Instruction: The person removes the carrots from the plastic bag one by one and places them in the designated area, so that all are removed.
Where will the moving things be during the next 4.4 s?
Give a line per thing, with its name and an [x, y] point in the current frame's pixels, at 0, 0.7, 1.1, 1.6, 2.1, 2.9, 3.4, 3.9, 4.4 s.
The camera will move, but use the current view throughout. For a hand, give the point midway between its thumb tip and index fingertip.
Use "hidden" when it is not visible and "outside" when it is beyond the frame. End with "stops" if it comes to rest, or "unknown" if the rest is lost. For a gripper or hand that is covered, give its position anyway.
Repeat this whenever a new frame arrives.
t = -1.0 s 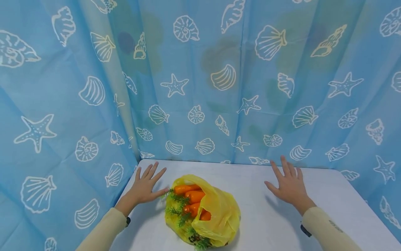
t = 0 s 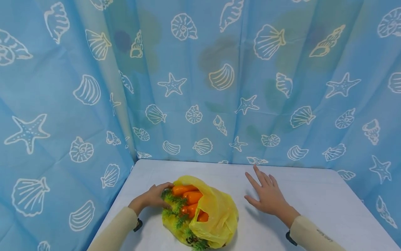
orange carrot with green top: [196, 211] [196, 211] [196, 211] [196, 211] [196, 211] [196, 211] [196, 211] [202, 199] [201, 202]
left hand: [179, 193] [186, 191] [185, 190] [182, 192] stops
right hand: [247, 183] [240, 176] [224, 168] [199, 180] [187, 189] [204, 189] [206, 196] [208, 204] [207, 205]

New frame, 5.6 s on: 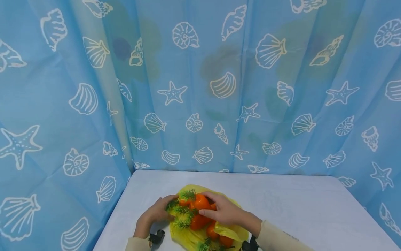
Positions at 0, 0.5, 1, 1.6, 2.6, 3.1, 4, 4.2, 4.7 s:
orange carrot with green top: [207, 208] [206, 194] [215, 184] [236, 178] [248, 179] [249, 183] [252, 192] stops
right hand: [200, 200] [204, 181] [213, 169] [233, 163] [244, 168] [246, 174] [251, 183] stops

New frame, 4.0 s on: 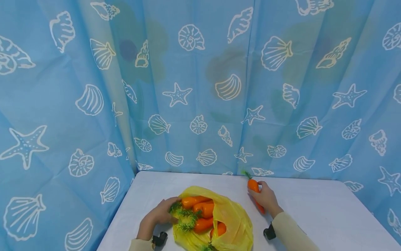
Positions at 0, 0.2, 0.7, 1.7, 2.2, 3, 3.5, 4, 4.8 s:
right hand: [255, 186] [254, 186] [254, 187] [254, 187] [255, 188] [260, 184] [251, 175] [226, 181] [213, 191]

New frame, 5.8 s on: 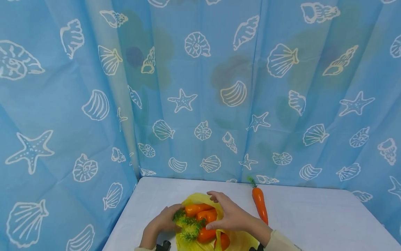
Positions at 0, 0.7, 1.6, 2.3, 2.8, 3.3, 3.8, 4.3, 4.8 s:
orange carrot with green top: [210, 217] [210, 217] [210, 217] [210, 219] [210, 220] [206, 216] [205, 214] [205, 212] [202, 197]
right hand: [209, 203] [208, 211] [209, 216] [209, 219] [204, 217] [198, 210] [197, 209] [197, 206] [195, 189]

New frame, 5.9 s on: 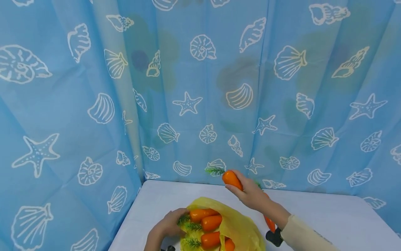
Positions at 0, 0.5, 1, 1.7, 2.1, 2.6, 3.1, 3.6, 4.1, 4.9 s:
orange carrot with green top: [238, 185] [244, 186] [255, 186] [263, 187] [270, 190] [278, 194] [281, 200] [281, 205] stops
right hand: [229, 176] [235, 176] [246, 174] [256, 175] [263, 178] [272, 183] [276, 189] [276, 194] stops

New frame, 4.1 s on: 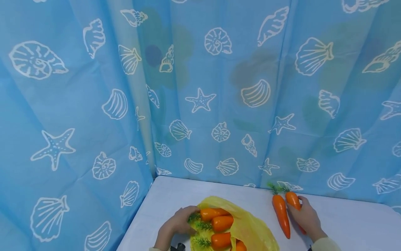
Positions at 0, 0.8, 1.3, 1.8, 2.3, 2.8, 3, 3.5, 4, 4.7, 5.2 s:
right hand: [292, 199] [292, 200] [292, 200] [291, 200] [297, 201] [302, 197] [305, 193] [302, 182] [287, 183] [265, 189] [255, 189]

